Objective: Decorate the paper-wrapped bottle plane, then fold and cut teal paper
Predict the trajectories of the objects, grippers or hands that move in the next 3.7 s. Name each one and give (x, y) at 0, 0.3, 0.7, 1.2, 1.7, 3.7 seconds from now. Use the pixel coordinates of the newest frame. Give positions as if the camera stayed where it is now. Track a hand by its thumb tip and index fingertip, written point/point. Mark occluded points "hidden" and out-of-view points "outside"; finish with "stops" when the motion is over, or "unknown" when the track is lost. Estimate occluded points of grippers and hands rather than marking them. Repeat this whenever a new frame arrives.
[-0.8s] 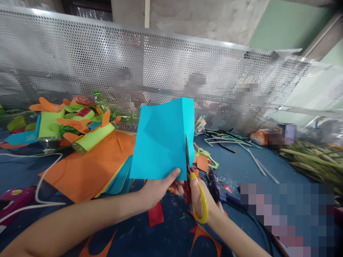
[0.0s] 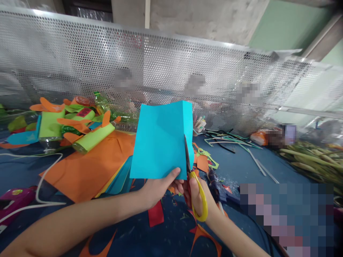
teal paper sheet: (160, 142) (160, 142) (163, 144) (166, 148) (166, 149) (175, 157)
yellow and red handled scissors: (191, 178) (191, 177) (194, 177) (197, 176) hidden (210, 202)
narrow teal paper strip: (189, 130) (188, 130) (197, 156) (204, 161) (204, 161) hidden
left hand: (180, 167)/(181, 184) (180, 167)/(181, 184) (182, 170)/(183, 187) (185, 177)/(185, 195) (186, 179)/(187, 198) (156, 136)/(167, 147)
right hand: (188, 176)/(184, 190) (187, 175)/(184, 190) (191, 174)/(184, 188) (196, 172)/(189, 188) unknown

